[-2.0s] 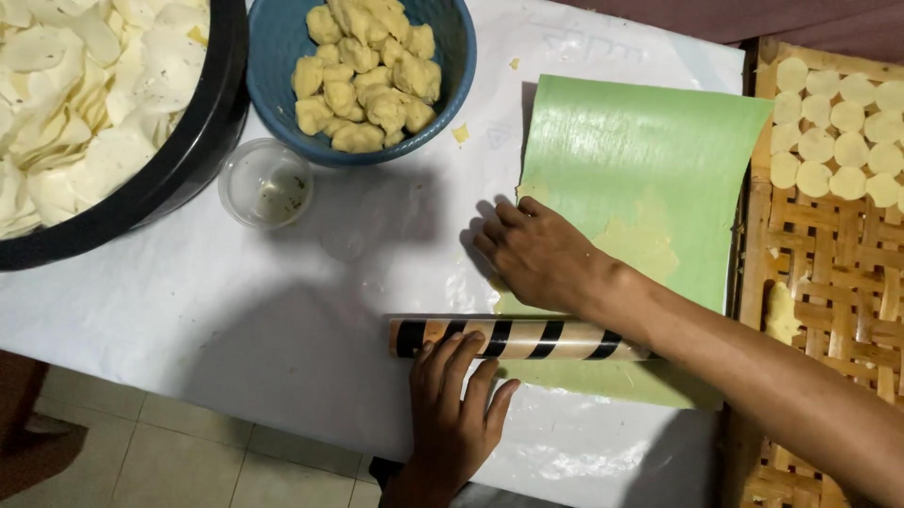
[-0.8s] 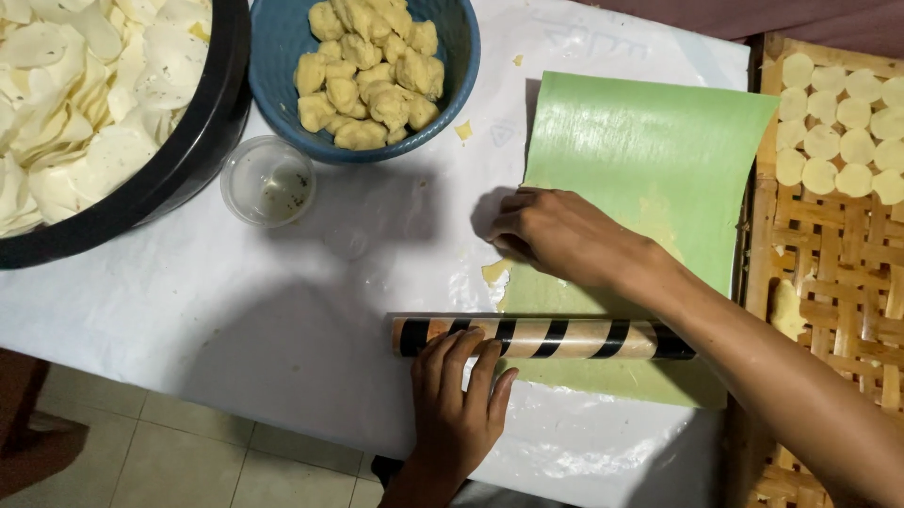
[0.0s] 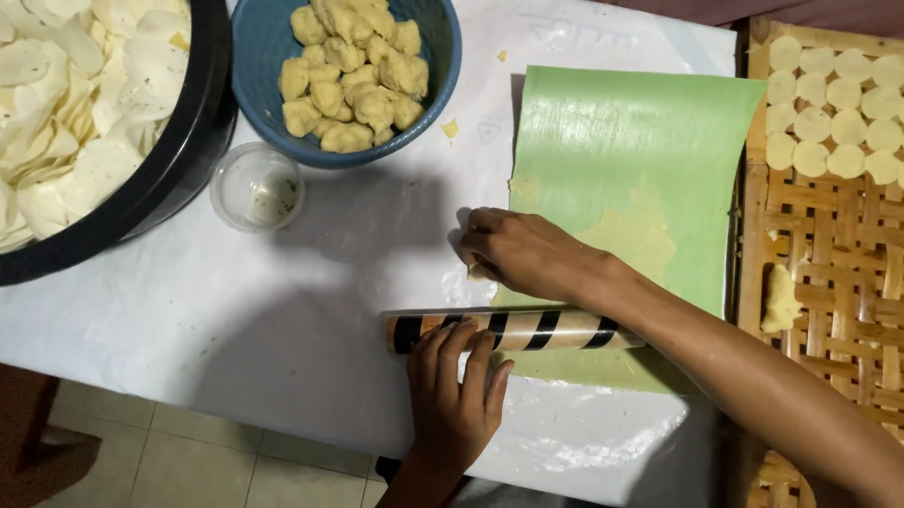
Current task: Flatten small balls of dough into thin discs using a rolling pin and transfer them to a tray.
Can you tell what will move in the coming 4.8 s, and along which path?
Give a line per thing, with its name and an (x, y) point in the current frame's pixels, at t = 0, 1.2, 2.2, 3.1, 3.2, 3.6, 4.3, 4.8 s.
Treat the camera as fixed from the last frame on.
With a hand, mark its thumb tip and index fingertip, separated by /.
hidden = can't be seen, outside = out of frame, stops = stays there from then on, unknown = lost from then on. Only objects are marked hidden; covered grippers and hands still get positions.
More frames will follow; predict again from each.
left hand: (508, 361)/(491, 336) (517, 342)/(504, 309) (506, 350)/(503, 316) (506, 349)/(503, 319) (505, 350)/(502, 321) (505, 348)/(505, 318) (508, 351)/(503, 316) (505, 358)/(504, 320)
right hand: (466, 264)/(481, 265) (534, 281)/(551, 275) (546, 285)/(541, 266) (541, 283)/(550, 277) (545, 289)/(540, 273) (539, 284)/(537, 259) (563, 337)/(531, 281) (531, 278)/(541, 266)

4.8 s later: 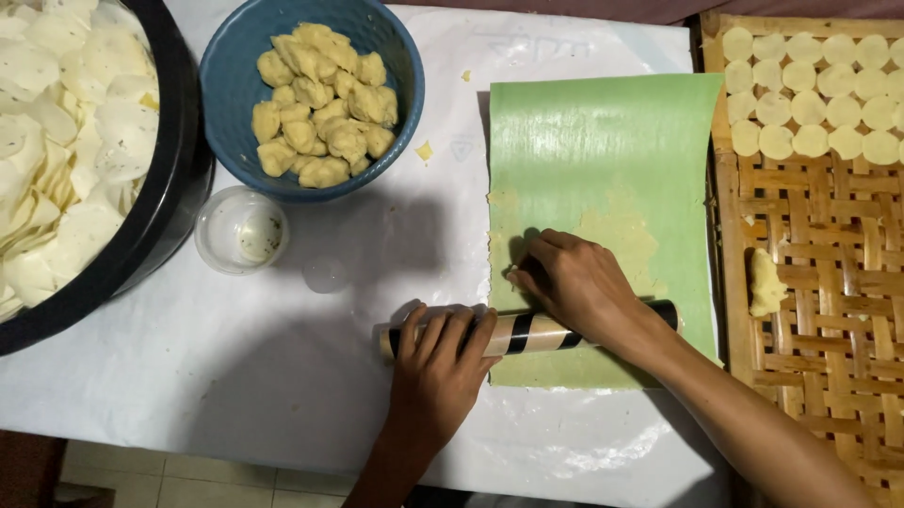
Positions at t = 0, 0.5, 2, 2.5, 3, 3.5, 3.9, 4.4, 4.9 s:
black-striped rolling pin: (528, 332) (533, 330) (534, 256) (532, 290) (543, 240) (546, 220) (539, 219) (548, 248) (545, 290)
left hand: (497, 352)/(490, 315) (501, 347)/(493, 310) (527, 207)/(500, 150) (503, 317)/(489, 253) (541, 199)/(513, 141) (539, 177)/(512, 106) (494, 223)/(510, 189) (511, 267)/(508, 240) (515, 291)/(491, 234)
right hand: (514, 271)/(524, 259) (519, 275)/(515, 270) (574, 205)/(596, 150) (565, 273)/(596, 211) (558, 213)/(578, 161) (566, 176)/(596, 120) (621, 168)/(605, 147) (603, 203)/(622, 156) (588, 297)/(609, 239)

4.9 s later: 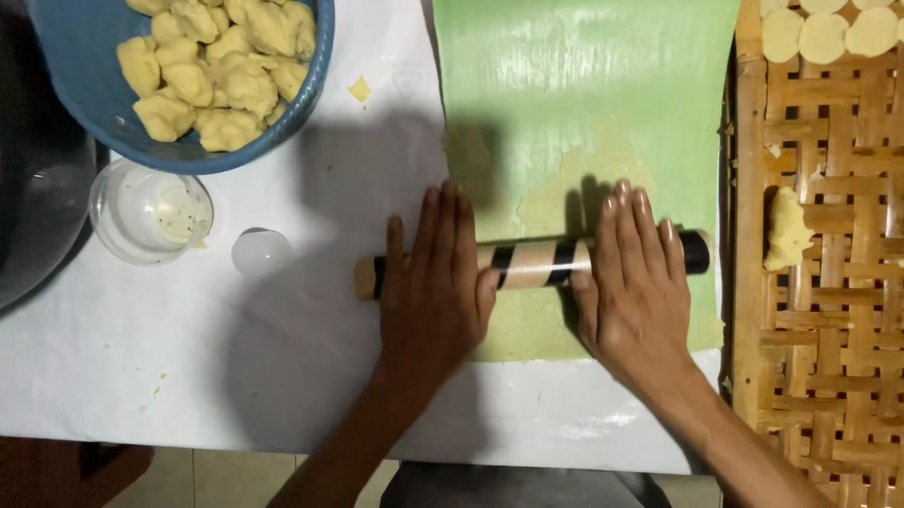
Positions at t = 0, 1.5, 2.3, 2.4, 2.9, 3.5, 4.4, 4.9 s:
black-striped rolling pin: (531, 264) (543, 401) (357, 351) (367, 324) (438, 263) (431, 258) (434, 263) (404, 277)
green plastic sheet with flattened dough: (582, 167) (582, 167) (601, 181) (595, 179) stops
left hand: (498, 264)/(466, 200) (500, 423)/(466, 391) (285, 392)/(242, 377) (321, 385)/(261, 360) (465, 361)/(450, 361) (465, 356)/(456, 353) (469, 361)/(458, 362) (441, 364)/(446, 347)
right hand: (581, 272)/(609, 200) (646, 436)/(643, 397) (530, 368)/(509, 373) (529, 371)/(515, 375) (534, 376)/(515, 378) (498, 375)/(484, 373) (464, 407)/(458, 419) (553, 261)/(551, 244)

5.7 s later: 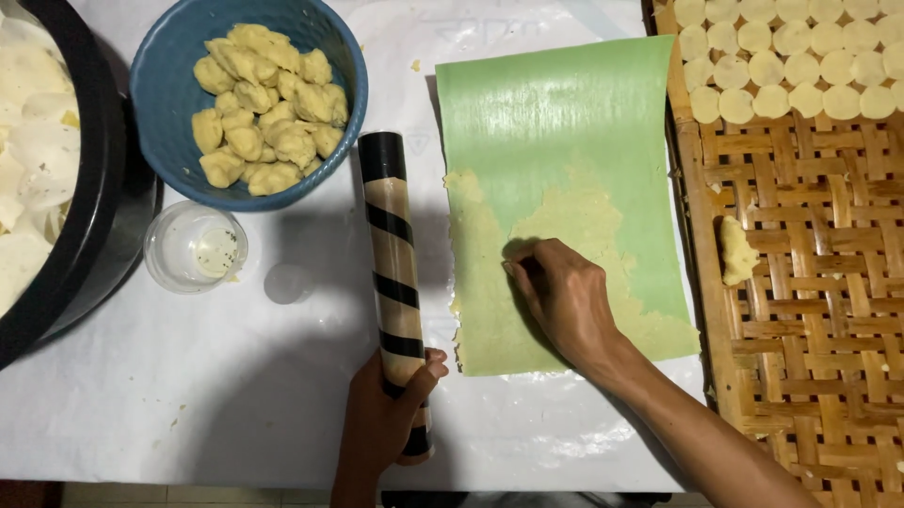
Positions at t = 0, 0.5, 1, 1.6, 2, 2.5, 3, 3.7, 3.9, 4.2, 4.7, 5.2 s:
black-striped rolling pin: (397, 296) (403, 295) (388, 294) (386, 289) (389, 285) (384, 284) (389, 282) (492, 305) (505, 303) (504, 297) (498, 284) (499, 273)
elongated lump of leftover dough: (736, 251) (736, 251) (735, 223) (722, 237) (720, 245) stops
left hand: (437, 368)/(438, 358) (444, 367)/(444, 356) (434, 362)/(433, 355) (427, 361)/(423, 358) (428, 359)/(420, 358) (424, 355)/(416, 358) (427, 358)/(419, 358) (458, 327)/(433, 314) (465, 310)/(446, 296) (489, 333)/(446, 270) (474, 306)/(443, 256) (488, 291)/(442, 230)
right hand: (510, 262)/(514, 254) (688, 271)/(689, 252) (760, 249)/(784, 220) (770, 297)/(742, 240) (628, 283)/(607, 263) (495, 256)/(496, 243) (507, 264)/(519, 252) (595, 330)/(590, 297) (557, 319)/(560, 264) (548, 299)/(547, 238) (544, 292)/(551, 231) (534, 269)/(545, 202)

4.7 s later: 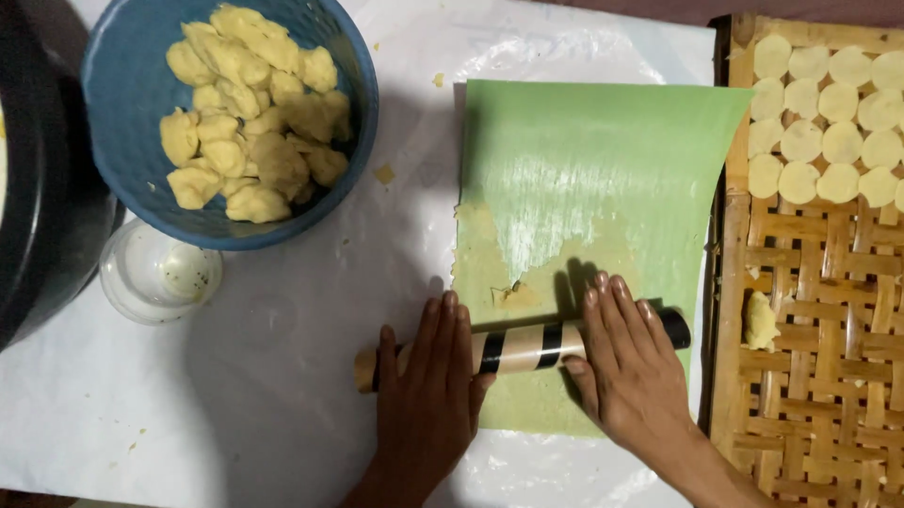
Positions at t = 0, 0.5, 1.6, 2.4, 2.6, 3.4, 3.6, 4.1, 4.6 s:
black-striped rolling pin: (523, 349) (525, 337) (531, 335) (536, 349) (537, 319) (532, 240) (541, 245) (531, 336) (529, 368)
green plastic sheet with flattened dough: (583, 254) (583, 254) (583, 254) (583, 254) (583, 254) (583, 254) (585, 273) (587, 358) (575, 328)
left hand: (492, 372)/(464, 309) (508, 349)/(466, 278) (500, 333)/(480, 268) (492, 367)/(488, 319) (493, 339)/(495, 303) (520, 172)/(473, 97) (531, 153)/(483, 92) (505, 356)/(499, 312) (505, 378)/(491, 326)
right hand: (571, 362)/(590, 297) (566, 342)/(590, 264) (555, 375)/(576, 315) (574, 377)/(587, 327) (586, 343)/(582, 304) (572, 156)/(589, 93) (580, 147)/(602, 88) (596, 256)/(620, 199) (556, 385)/(573, 330)

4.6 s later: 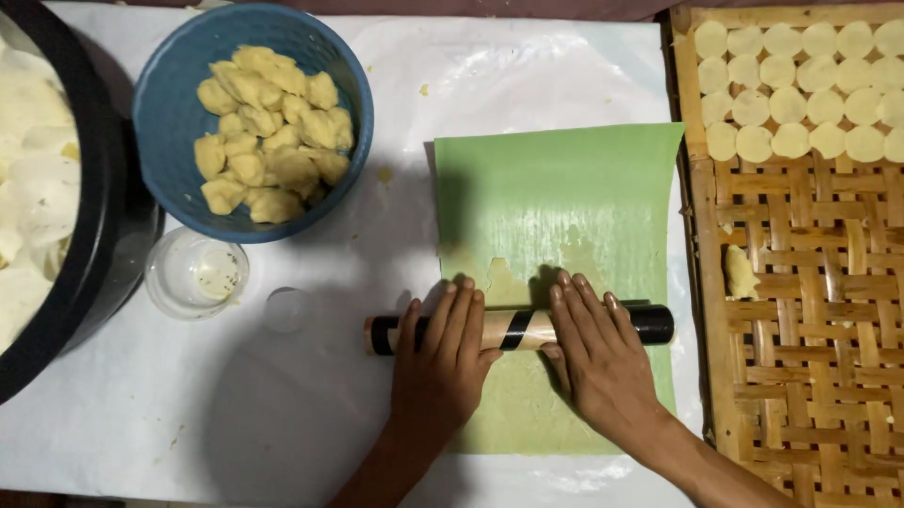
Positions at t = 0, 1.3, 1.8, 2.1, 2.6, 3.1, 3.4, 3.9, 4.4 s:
black-striped rolling pin: (518, 330) (515, 297) (507, 224) (505, 293) (507, 264) (507, 238) (493, 160) (489, 163) (487, 165)
green plastic sheet with flattened dough: (555, 291) (555, 291) (553, 279) (558, 304) (558, 304) (565, 313) (590, 321) stops
elongated lump of leftover dough: (740, 272) (740, 272) (740, 272) (740, 272) (740, 272) (740, 272) (740, 272) (800, 227) (759, 239)
left hand: (501, 347)/(478, 294) (514, 294)/(475, 229) (478, 248)/(478, 200) (485, 313)/(487, 275) (486, 228)/(452, 173) (474, 274)/(467, 221) (471, 216)/(460, 199) (474, 212)/(479, 231) (474, 212)/(479, 224)
right hand: (545, 343)/(553, 289) (522, 291)/(536, 220) (506, 148)/(517, 125) (554, 210)/(556, 167) (512, 236)/(523, 177) (547, 152)/(546, 148) (784, 230)/(801, 213) (797, 254)/(807, 240) (783, 282)/(781, 229)

